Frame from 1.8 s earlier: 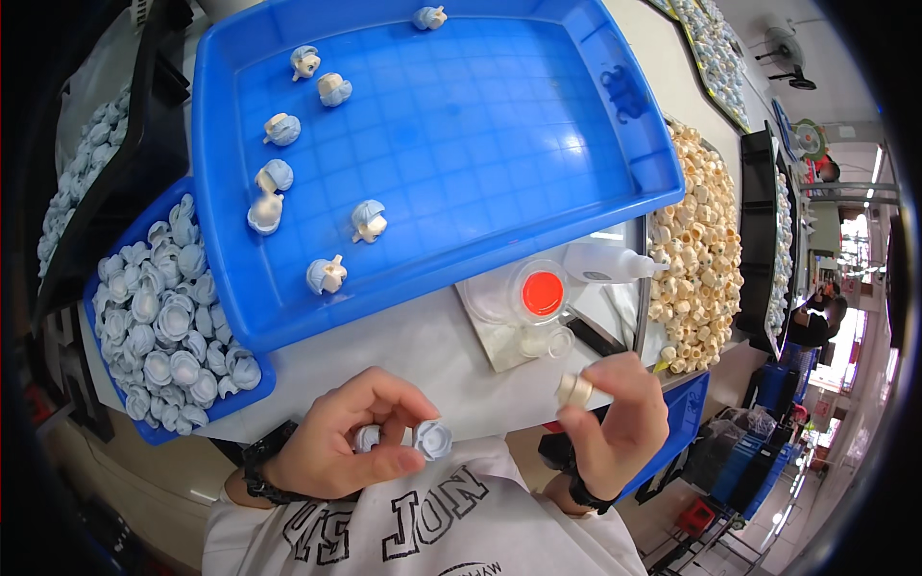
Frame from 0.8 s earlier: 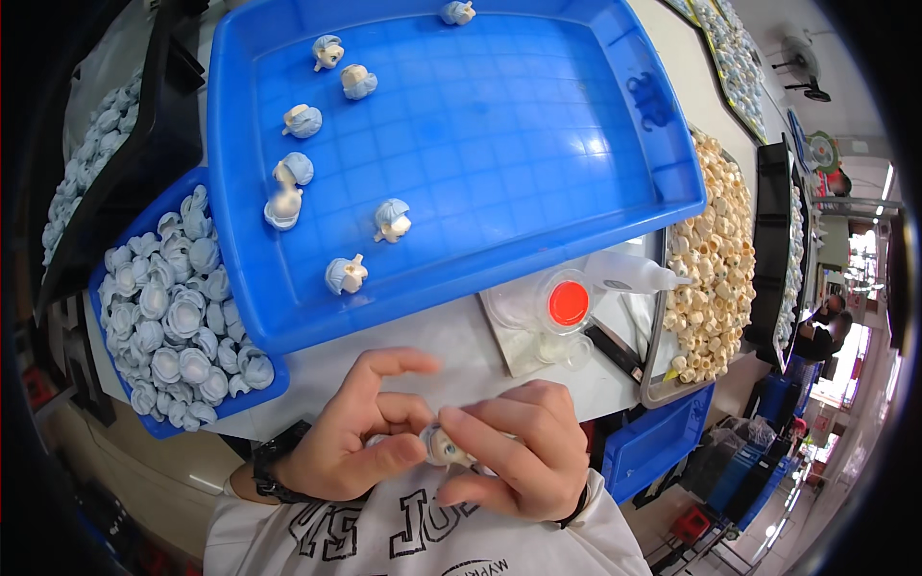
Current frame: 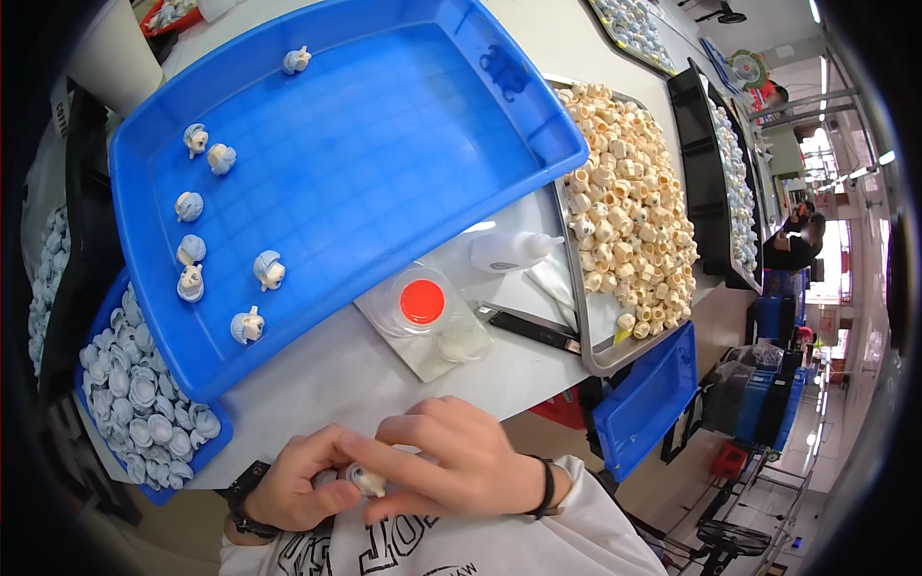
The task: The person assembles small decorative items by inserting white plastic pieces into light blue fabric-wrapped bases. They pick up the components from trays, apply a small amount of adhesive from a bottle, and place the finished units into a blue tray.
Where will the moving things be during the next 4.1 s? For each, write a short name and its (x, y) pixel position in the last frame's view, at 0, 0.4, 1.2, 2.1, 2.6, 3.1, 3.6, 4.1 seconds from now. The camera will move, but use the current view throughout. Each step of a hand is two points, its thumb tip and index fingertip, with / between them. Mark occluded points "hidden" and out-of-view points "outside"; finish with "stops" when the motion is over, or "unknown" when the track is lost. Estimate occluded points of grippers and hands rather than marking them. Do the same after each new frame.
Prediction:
light blue cap-shaped shell: (356, 475) (237, 219) stops
cream plastic figurine head: (370, 484) (228, 227) stops
light blue cap-shaped shell: (326, 478) (298, 457) hidden (345, 474) (342, 452) (346, 452) (351, 456) (338, 467)
cream plastic figurine head: hidden (623, 327) hidden (468, 414) (487, 358) (487, 356) (402, 480) (356, 468)
left hand: (342, 490)/(367, 447) (297, 485)/(307, 424) (351, 499)/(383, 480) (374, 495)/(389, 462) (364, 476)/(377, 435) (357, 475)/(367, 429) (333, 450)/(363, 430) (337, 449)/(364, 414)
right hand: (387, 501)/(385, 443) (621, 328)/(633, 314) (346, 501)/(329, 497) (472, 428)/(490, 387) (486, 375)/(502, 337) (485, 378)/(506, 342) (409, 488)/(428, 452) (367, 481)/(359, 448)

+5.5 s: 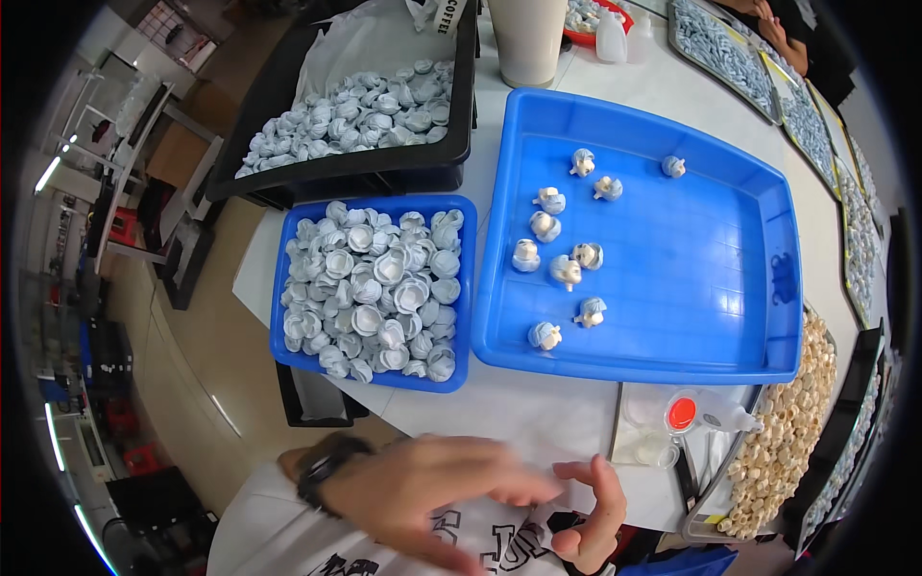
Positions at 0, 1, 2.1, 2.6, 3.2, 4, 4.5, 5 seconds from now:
light blue cap-shaped shell: hidden hidden (300, 358) (298, 353) (308, 344) (291, 338) (263, 334) hidden
left hand: (466, 560)/(530, 476) (351, 372)/(297, 335) (309, 333)/(294, 324) (315, 324)/(296, 310) (327, 320)/(309, 299) (315, 322)/(301, 301) (282, 307)/(285, 301) (382, 254)/(385, 232)
right hand: (557, 547)/(591, 456) (558, 498)/(546, 453) (405, 472)/(394, 426) (349, 402)/(343, 355) (352, 352)/(351, 320) outside (470, 414)/(473, 368) (472, 407)/(474, 379)

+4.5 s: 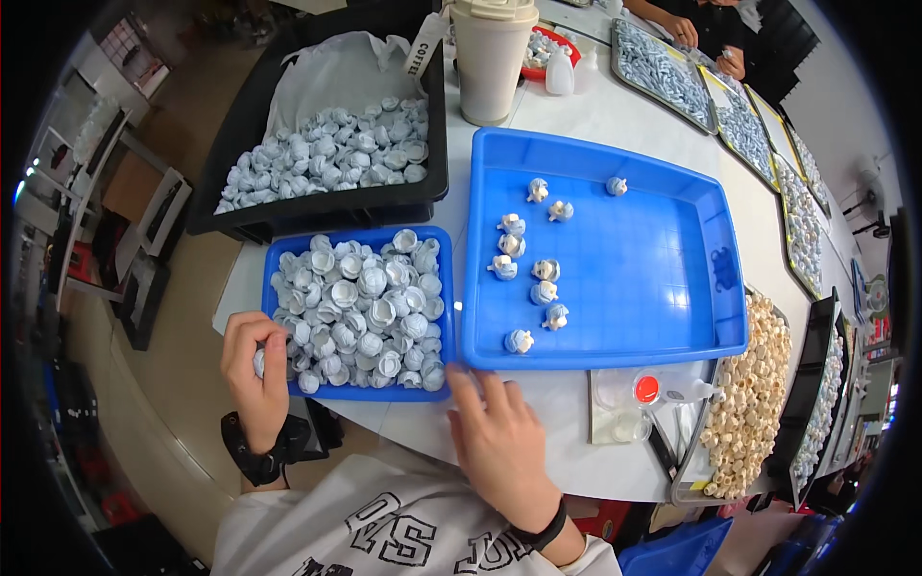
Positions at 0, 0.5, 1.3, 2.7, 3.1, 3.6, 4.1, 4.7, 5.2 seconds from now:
light blue cap-shaped shell: hidden hidden hidden hidden (409, 456) (505, 413) (525, 436) (524, 460) (516, 475)
cream plastic figurine head: hidden hidden hidden hidden hidden hidden (717, 474) (548, 486) (542, 460)
light blue cap-shaped shell: (262, 363) hidden hidden hidden hidden hidden (489, 434) (488, 447) (488, 459)
left hand: (279, 336)/(280, 330) (371, 281)/(372, 261) (323, 265)/(337, 246) (282, 268)/(297, 254) (401, 440)/(414, 470) (495, 413)/(515, 418) (527, 463)/(541, 434) (516, 484)/(542, 451) (508, 490)/(523, 470)
right hand: (461, 418)/(459, 376) (461, 411)/(462, 386) (408, 287)/(390, 257) (504, 522)/(489, 505) (530, 533)/(528, 519) (698, 487)/(718, 471) (714, 477)/(728, 470) (537, 498)/(543, 493) (534, 478)/(553, 454)

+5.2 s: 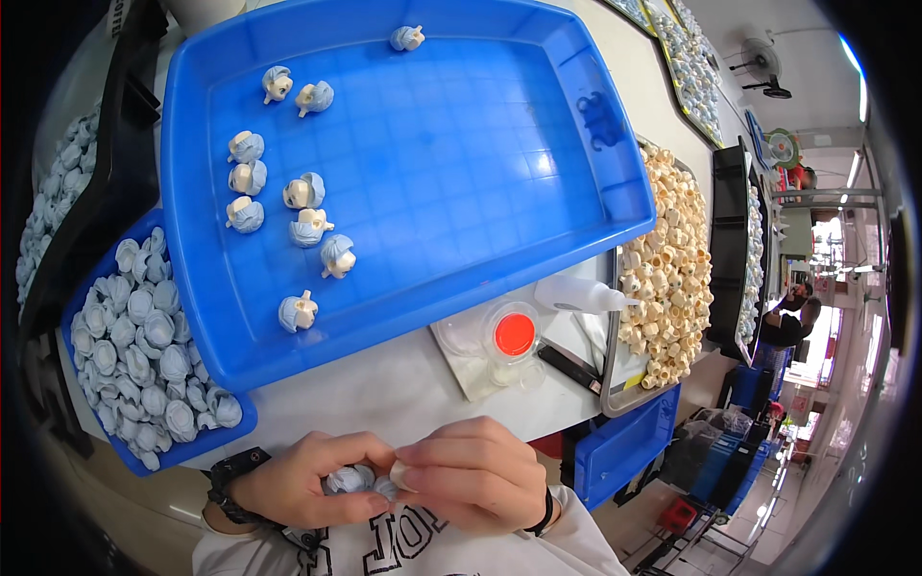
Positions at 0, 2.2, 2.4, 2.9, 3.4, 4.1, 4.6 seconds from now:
light blue cap-shaped shell: (386, 487) (392, 459) (391, 461) (392, 471) (384, 483) (226, 337) (232, 248)
cream plastic figurine head: (402, 474) (425, 493) (415, 473) (408, 473) (395, 481) (279, 344) (222, 237)
light blue cap-shaped shell: (344, 481) (348, 458) (345, 457) (348, 460) (349, 466) (285, 435) (344, 451)
left hand: (385, 510)/(393, 477) (383, 484)/(395, 424) (384, 485)/(386, 433) (388, 491)/(382, 431) (388, 498)/(388, 400) (248, 423)/(315, 387) (336, 462)/(365, 456)
right hand: (406, 491)/(409, 471) (432, 493)/(452, 476) (415, 483)/(431, 463) (408, 501)/(417, 453) (385, 498)/(393, 450) (657, 393)/(667, 378) (683, 369)/(695, 361)

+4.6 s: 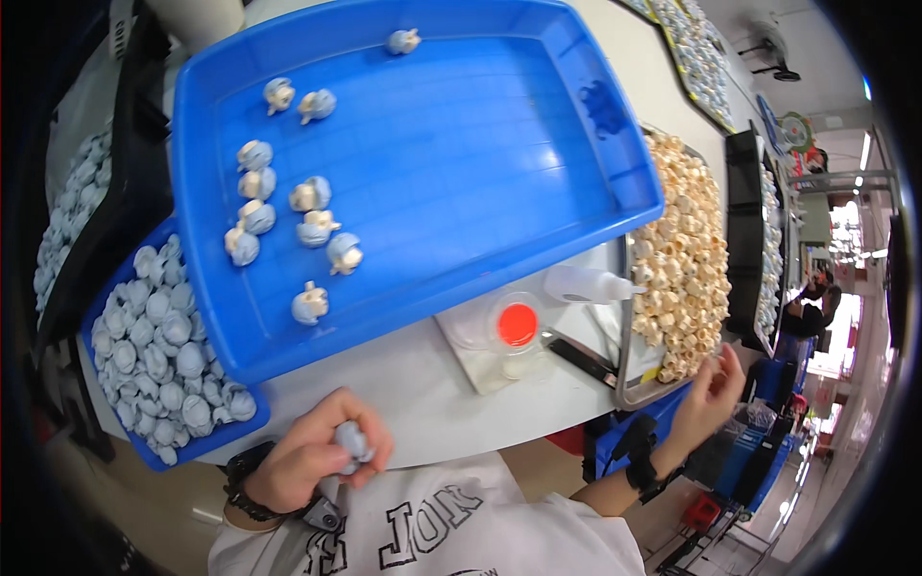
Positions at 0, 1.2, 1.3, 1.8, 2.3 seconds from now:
light blue cap-shaped shell: (351, 442) (397, 457) (393, 457) (389, 461) (383, 454)
cream plastic figurine head: hidden (412, 469) (411, 469) (406, 466) (561, 378)
left hand: (343, 452)/(374, 447) (384, 469)/(417, 453) (379, 470)/(415, 448) (381, 477)/(418, 451) (373, 477)/(413, 430)
right hand: (702, 360)/(714, 352) (408, 481)/(400, 481) (405, 480)/(398, 478) (416, 477)/(418, 464) (549, 392)/(571, 362)

